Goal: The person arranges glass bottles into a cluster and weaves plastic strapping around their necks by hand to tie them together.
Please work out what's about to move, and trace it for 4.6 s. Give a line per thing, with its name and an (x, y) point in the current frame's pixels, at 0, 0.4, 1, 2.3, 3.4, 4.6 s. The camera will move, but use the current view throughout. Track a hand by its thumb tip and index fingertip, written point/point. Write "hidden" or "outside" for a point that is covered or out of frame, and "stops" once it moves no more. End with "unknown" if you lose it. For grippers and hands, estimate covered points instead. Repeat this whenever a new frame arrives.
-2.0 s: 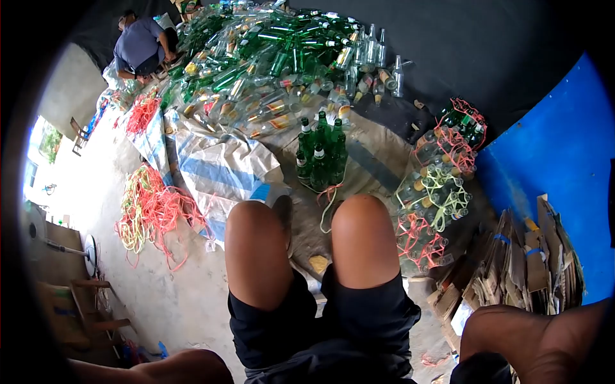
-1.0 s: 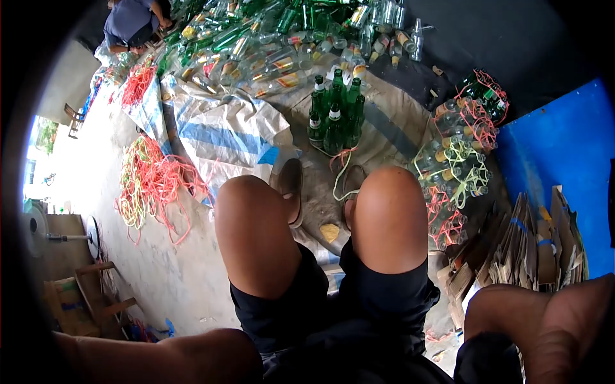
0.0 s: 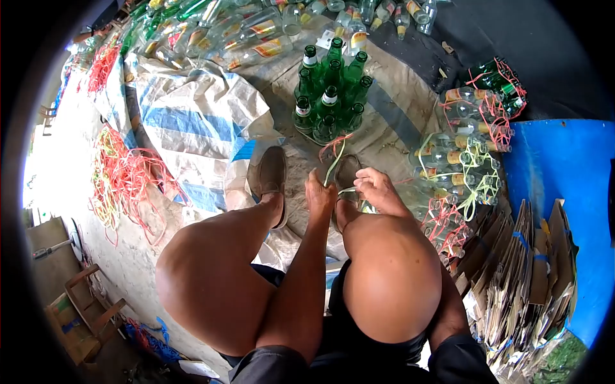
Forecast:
pale green plastic strap: (328, 179) (338, 188) (352, 186) (368, 130) (356, 100) (355, 119)
left hand: (328, 182)/(316, 170) (334, 181)/(335, 183) (358, 161)/(359, 168) (361, 126)/(347, 101) (357, 120)/(348, 101) (356, 127)/(341, 102)
right hand: (359, 181)/(356, 176) (376, 170)/(370, 166) (382, 150)/(373, 162) (366, 123)/(369, 129) (367, 96)/(373, 100) (359, 134)/(363, 133)

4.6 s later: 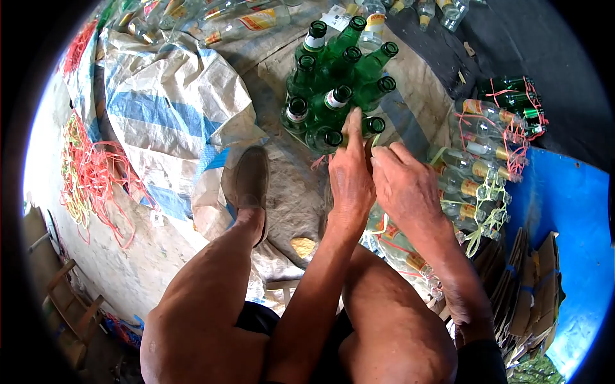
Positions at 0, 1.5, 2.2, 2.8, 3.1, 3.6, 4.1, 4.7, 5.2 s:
pale green plastic strap: (374, 142) (382, 164) (338, 78) (286, 65) (290, 69) (293, 66) (291, 63) (296, 64) (295, 66)
left hand: (369, 147)/(354, 111) (333, 152)/(344, 150) (294, 143)/(312, 147) (281, 131)/(301, 137) (283, 124)/(304, 134) (282, 121)/(304, 132) (285, 119)/(305, 132) (285, 118)/(304, 130) (284, 114)/(304, 128)
right hand: (377, 165)/(384, 166) (493, 169)/(492, 153) (404, 21)/(403, 22) (300, 11)/(311, 9) (319, 14)/(329, 14) (360, 12)/(365, 18) (391, 22)/(402, 40) (379, 15)/(385, 22) (392, 44)/(385, 48)

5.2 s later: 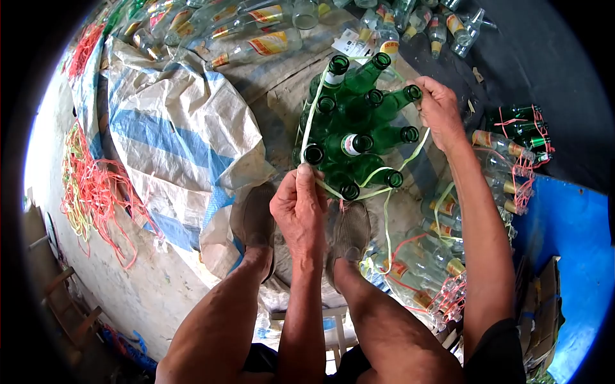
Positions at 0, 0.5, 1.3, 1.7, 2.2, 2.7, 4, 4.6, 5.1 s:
pale green plastic strap: (312, 108) (313, 110) (311, 115) (343, 189) (362, 194) (366, 194) (368, 193) (366, 193) (364, 192)
left hand: (302, 166)/(321, 180) (319, 176)/(329, 183) (331, 187)/(335, 191) (391, 202)/(369, 173) (391, 186)/(380, 164) (388, 185)/(381, 166) (384, 186)/(379, 163) (382, 192)/(376, 164) (378, 193)/(377, 187)
right hand: (413, 84)/(405, 88) (414, 104)/(408, 104) (411, 108)/(408, 107) (413, 116)/(413, 121) (416, 138)/(414, 133) (416, 177)/(417, 169) (393, 207)/(392, 204) (382, 213)/(388, 217) (376, 183)/(381, 178)

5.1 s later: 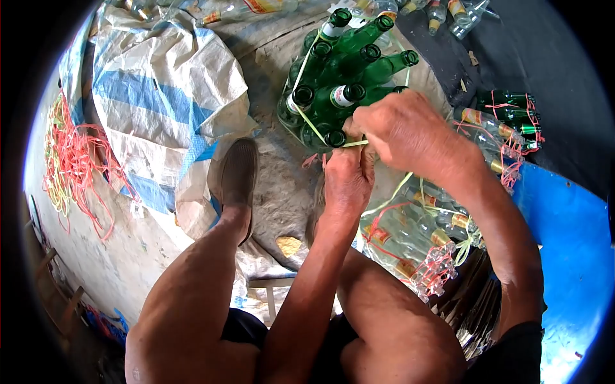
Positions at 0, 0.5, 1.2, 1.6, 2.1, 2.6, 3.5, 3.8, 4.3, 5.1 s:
left hand: (366, 149)/(365, 142) (369, 141)/(365, 117) (372, 138)/(366, 117) (370, 143)/(363, 119) (355, 154)/(353, 139) (371, 161)/(373, 167) (354, 156)/(348, 158) (342, 149)/(339, 153) (339, 152)/(335, 159) (344, 145)/(354, 157)
right hand: (367, 133)/(372, 129) (377, 115)/(389, 114) (396, 129)/(398, 134) (385, 150)/(385, 153) (373, 167)/(373, 167) (358, 199)/(355, 195) (398, 247)/(389, 232) (389, 144)/(372, 125) (362, 135)/(359, 137) (356, 124)/(356, 120)

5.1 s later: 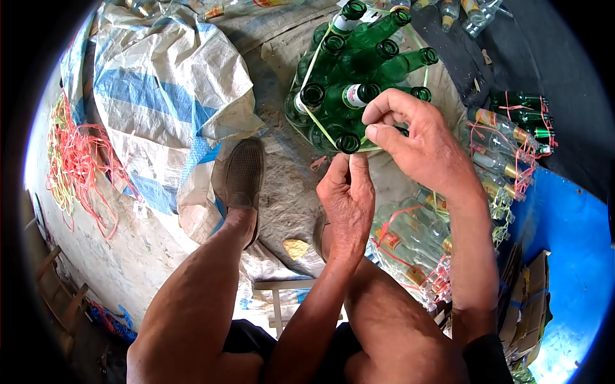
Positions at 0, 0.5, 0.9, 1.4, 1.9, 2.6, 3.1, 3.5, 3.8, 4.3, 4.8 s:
pale green plastic strap: (366, 140) (374, 131) (374, 124) (372, 125) (370, 132) (364, 130) (363, 131) (365, 130) (366, 131) (370, 137) (375, 135)
left hand: (358, 150)/(367, 163) (367, 147)/(381, 154) (367, 144)/(377, 167) (368, 144)/(377, 167) (370, 145)/(375, 170) (354, 157)/(365, 164) (352, 157)/(357, 168) (352, 159)/(357, 165) (353, 162)/(356, 165) (359, 165)/(348, 177) (360, 140)/(342, 136)
right hand: (372, 129)/(371, 124) (392, 98)/(396, 92) (401, 100)/(402, 85) (390, 103)/(375, 76) (377, 103)/(363, 73) (375, 101)/(360, 80) (378, 106)/(357, 78) (384, 141)/(368, 75) (384, 137)/(370, 81) (383, 143)/(370, 86) (385, 144)/(372, 87)

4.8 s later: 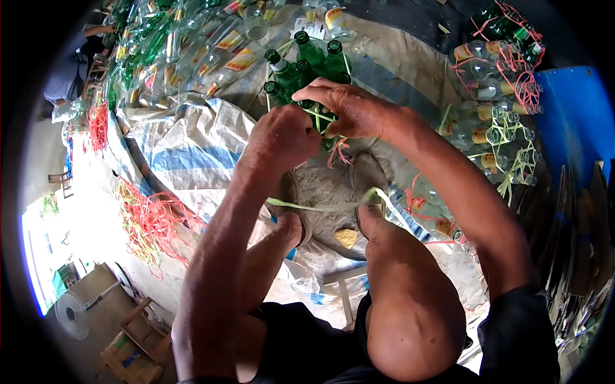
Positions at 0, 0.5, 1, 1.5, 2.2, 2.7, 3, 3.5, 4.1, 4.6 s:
pale green plastic strap: (319, 123) (317, 125) (315, 120) (313, 124) (308, 132) (297, 137) (299, 138) (300, 137) (299, 136) (295, 130)
left hand: (308, 131)/(299, 134) (298, 120)/(289, 125) (295, 129)/(291, 136) (290, 141)/(291, 138) (296, 141)/(295, 143) (298, 138)/(298, 141) (300, 135)/(301, 141) (296, 131)/(300, 141) stops
right hand: (335, 124)/(296, 97) (329, 126)/(297, 99) (319, 128)/(297, 99) (323, 124)/(295, 100) (318, 123)/(290, 99) (303, 120)/(291, 125) (307, 121)/(294, 130) (306, 122)/(293, 126) (307, 117)/(303, 113) (308, 113)/(304, 107)

